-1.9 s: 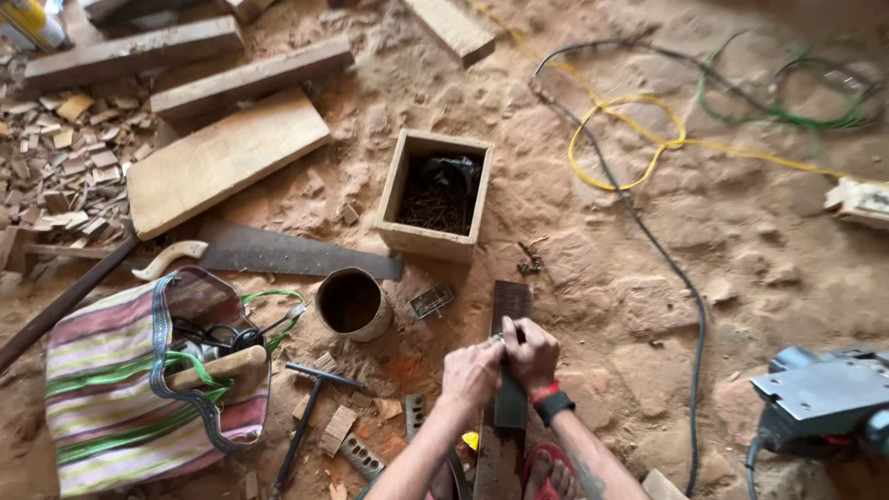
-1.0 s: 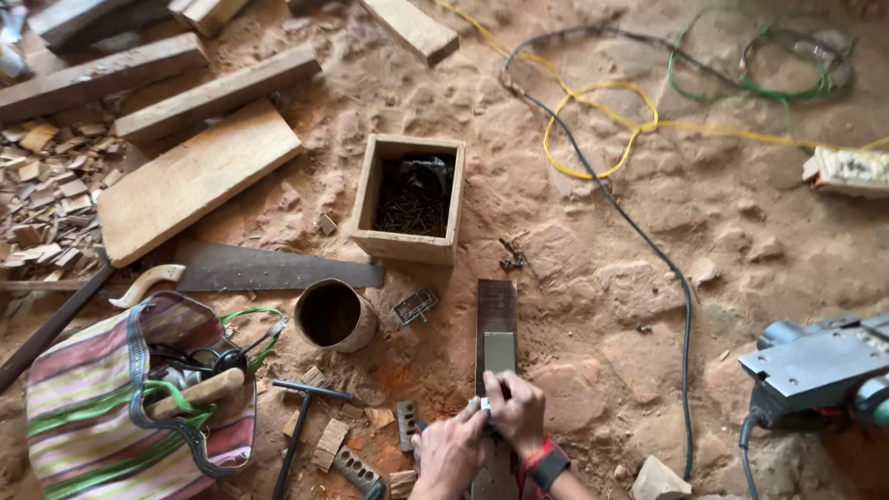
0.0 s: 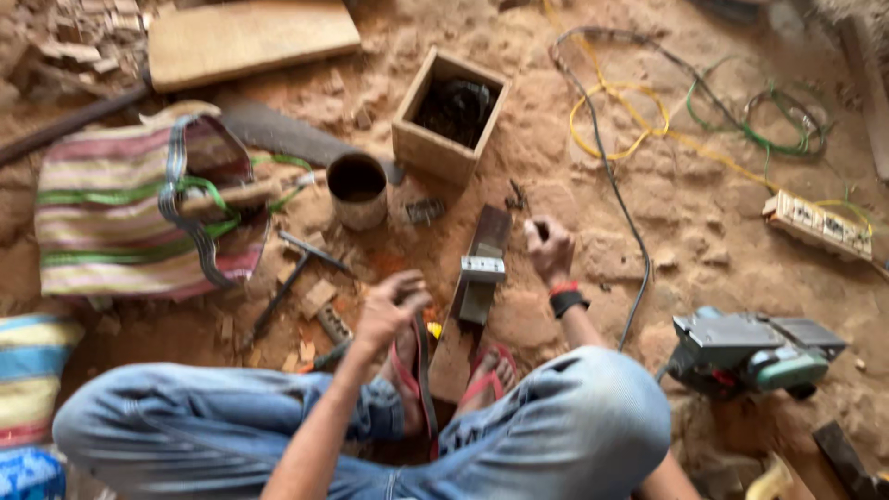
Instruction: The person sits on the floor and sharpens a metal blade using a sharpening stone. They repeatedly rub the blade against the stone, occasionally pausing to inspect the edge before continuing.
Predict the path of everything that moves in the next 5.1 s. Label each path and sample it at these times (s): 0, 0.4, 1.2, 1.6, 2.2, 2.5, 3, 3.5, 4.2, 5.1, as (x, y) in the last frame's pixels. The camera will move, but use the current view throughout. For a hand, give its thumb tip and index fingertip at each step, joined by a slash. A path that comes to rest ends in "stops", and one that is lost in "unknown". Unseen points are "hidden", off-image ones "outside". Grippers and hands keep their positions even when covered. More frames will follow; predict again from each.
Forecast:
metal planer blade in sharpening holder: (482, 268) (482, 268) (482, 268) (493, 270) (472, 282) (470, 317) (466, 316) (452, 309) (441, 304) (396, 359)
left hand: (427, 295)/(420, 266) (349, 293)/(401, 270) (405, 234)/(416, 232) (495, 282)/(490, 256) (466, 282)/(471, 277) (454, 320)/(463, 316) (453, 324)/(461, 317) (439, 317)/(447, 313) (429, 311)/(435, 309) (385, 364)/(389, 354)
right hand: (527, 214)/(528, 216) (520, 196)/(521, 193) (478, 263)/(496, 261) (543, 326)/(550, 313) (514, 352)/(515, 337) (506, 328)/(504, 324) (497, 305)/(472, 287) (490, 314)/(469, 304) (487, 324)/(474, 321) (345, 197)/(342, 196)

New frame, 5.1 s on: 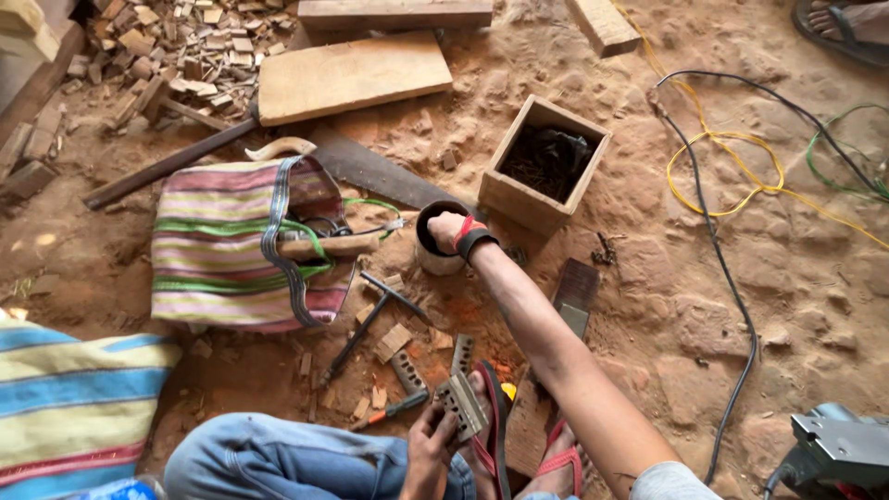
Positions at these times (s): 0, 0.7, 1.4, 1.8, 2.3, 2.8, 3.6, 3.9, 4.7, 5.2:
metal planer blade in sharpening holder: (463, 406) (459, 394) (451, 214) hidden hidden hidden hidden (453, 205) (556, 339) (567, 358)
left hand: (451, 410)/(455, 398) (452, 390)/(458, 379) (453, 218)/(440, 206) (449, 221)/(449, 218) (447, 233)/(446, 218) (451, 236)/(450, 222) (448, 228)/(443, 215) (452, 218)/(443, 197) (544, 351)/(543, 329) (549, 368)/(550, 353)
right hand: (428, 238)/(425, 236) (424, 225)/(425, 230) (581, 238)/(582, 237) (601, 315)/(608, 300) (588, 320)/(593, 304) (590, 327)/(594, 311) (589, 333)/(592, 317) (589, 335)/(593, 326) (594, 360)/(601, 347) (599, 342)/(597, 337)

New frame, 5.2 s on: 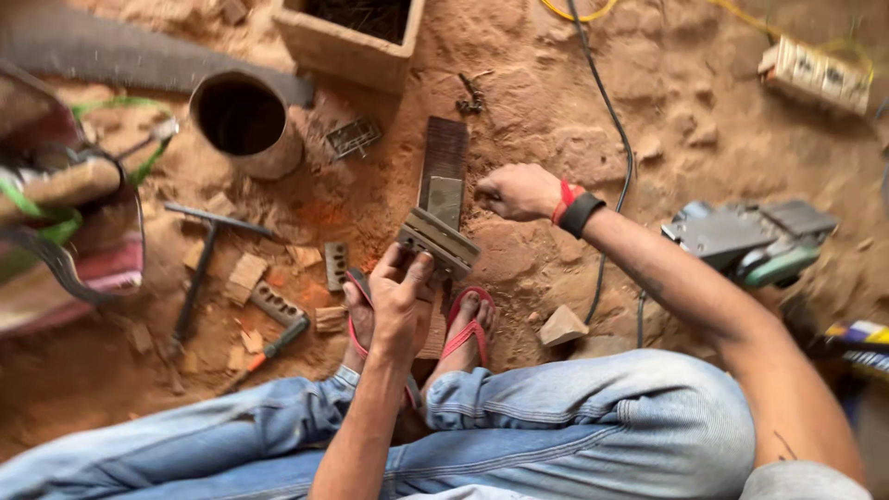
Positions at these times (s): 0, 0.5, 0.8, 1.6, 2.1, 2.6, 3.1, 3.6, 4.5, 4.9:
metal planer blade in sharpening holder: (439, 243) (469, 254) (471, 258) (483, 271) (482, 275) (475, 274) (468, 275) (466, 270) (481, 223) (475, 218)
left hand: (425, 257)/(424, 240) (450, 271)/(452, 252) (452, 270)/(457, 251) (465, 283)/(471, 262) (465, 285)/(469, 263) (456, 278)/(467, 247) (448, 278)/(463, 252) (446, 270)/(459, 244) (467, 232)/(473, 206) (460, 236)/(467, 220)
right hand: (482, 204)/(481, 199) (500, 219)/(505, 208) (498, 223)/(505, 211) (497, 232)/(504, 216) (498, 235)/(502, 225) (495, 235)/(500, 223) (493, 232)/(499, 222) (504, 224)/(493, 219) (499, 225)/(490, 215) (493, 216)/(485, 208)

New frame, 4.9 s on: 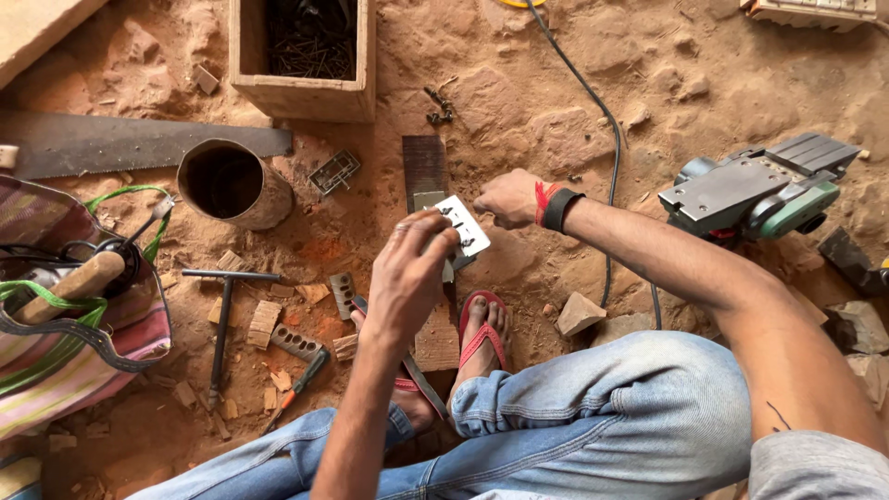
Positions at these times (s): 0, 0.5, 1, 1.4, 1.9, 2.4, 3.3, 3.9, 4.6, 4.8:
metal planer blade in sharpening holder: (460, 229) (428, 242) (426, 229) (431, 239) (433, 234) (428, 247) (425, 241) (435, 274) (437, 248) (439, 249)
left hand: (449, 248)/(451, 233) (420, 256)/(433, 231) (440, 258)/(434, 217) (428, 245)/(432, 205) (433, 224)/(413, 200) (422, 263)/(407, 215) (388, 124)/(383, 119) (424, 300)/(440, 251) (436, 276)/(441, 220) (439, 269)/(443, 212)
right hand: (489, 218)/(480, 212) (484, 222)/(478, 209) (460, 248)/(427, 236) (441, 275)/(428, 229) (454, 281)/(432, 229) (448, 302)/(432, 248) (462, 281)/(426, 248) (480, 318)/(446, 282) (438, 297)/(448, 261) (433, 282)/(449, 258)

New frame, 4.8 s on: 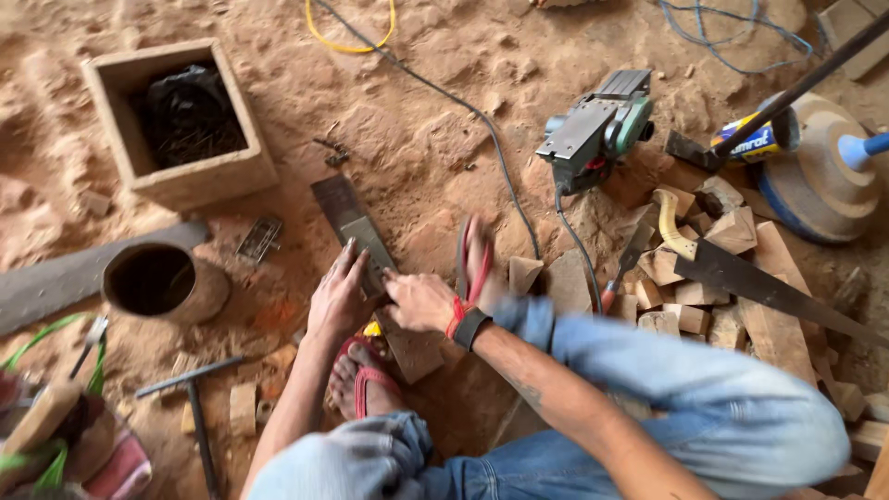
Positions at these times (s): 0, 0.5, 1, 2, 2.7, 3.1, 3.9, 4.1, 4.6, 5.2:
metal planer blade in sharpening holder: (375, 279) (371, 281) (373, 293) (351, 237) (370, 280) (355, 245) (387, 299) (360, 239) (369, 255) (356, 242)
left hand: (384, 298)/(365, 247) (381, 308)/(357, 255) (380, 319)/(372, 281) (357, 260)/(350, 226) (366, 292)/(364, 256) (354, 263)/(347, 237) (382, 318)/(386, 285) (357, 260)/(353, 230) (365, 276)/(366, 244) (349, 268)/(351, 234)
right hand: (382, 310)/(388, 284) (380, 314)/(381, 283) (396, 344)/(390, 293) (373, 297)/(363, 228) (384, 323)/(372, 253) (378, 299)/(363, 235) (419, 356)/(405, 300) (373, 298)/(374, 240) (387, 312)/(387, 258) (379, 307)/(377, 244)

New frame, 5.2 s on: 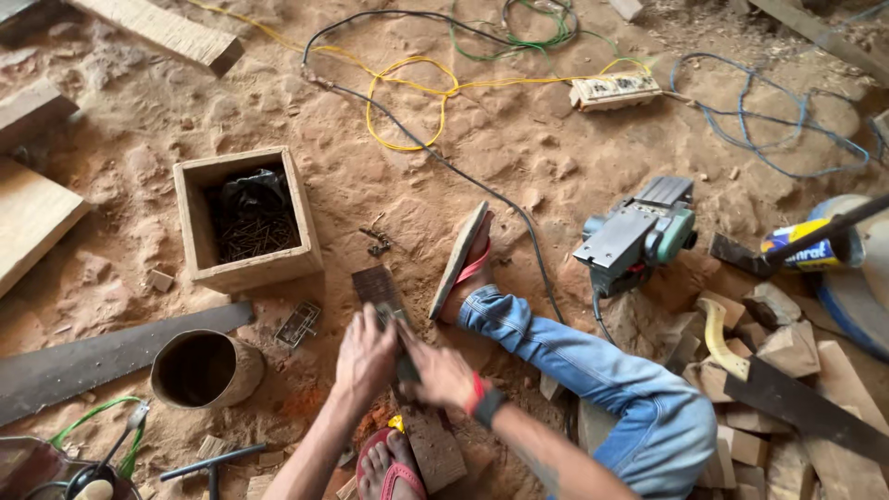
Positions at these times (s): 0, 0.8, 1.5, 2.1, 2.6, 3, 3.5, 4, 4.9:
metal planer blade in sharpening holder: (390, 322) (410, 367) (414, 370) (409, 356) (415, 373) (404, 345) (399, 329) (392, 314) (395, 325)
left hand: (381, 349)/(386, 315) (399, 379)/(402, 339) (405, 381)/(406, 347) (400, 379)/(401, 340) (405, 388)/(408, 354) (401, 366)/(398, 333) (395, 351)/(394, 318) (390, 341)/(391, 310) (388, 340)/(387, 310)
right hand: (406, 390)/(410, 325) (416, 422)/(419, 353) (417, 430)/(422, 359) (428, 417)/(420, 352) (437, 441)/(429, 367) (426, 411)/(420, 341) (426, 391)/(422, 327) (413, 376)/(410, 313) (413, 387)/(412, 327)

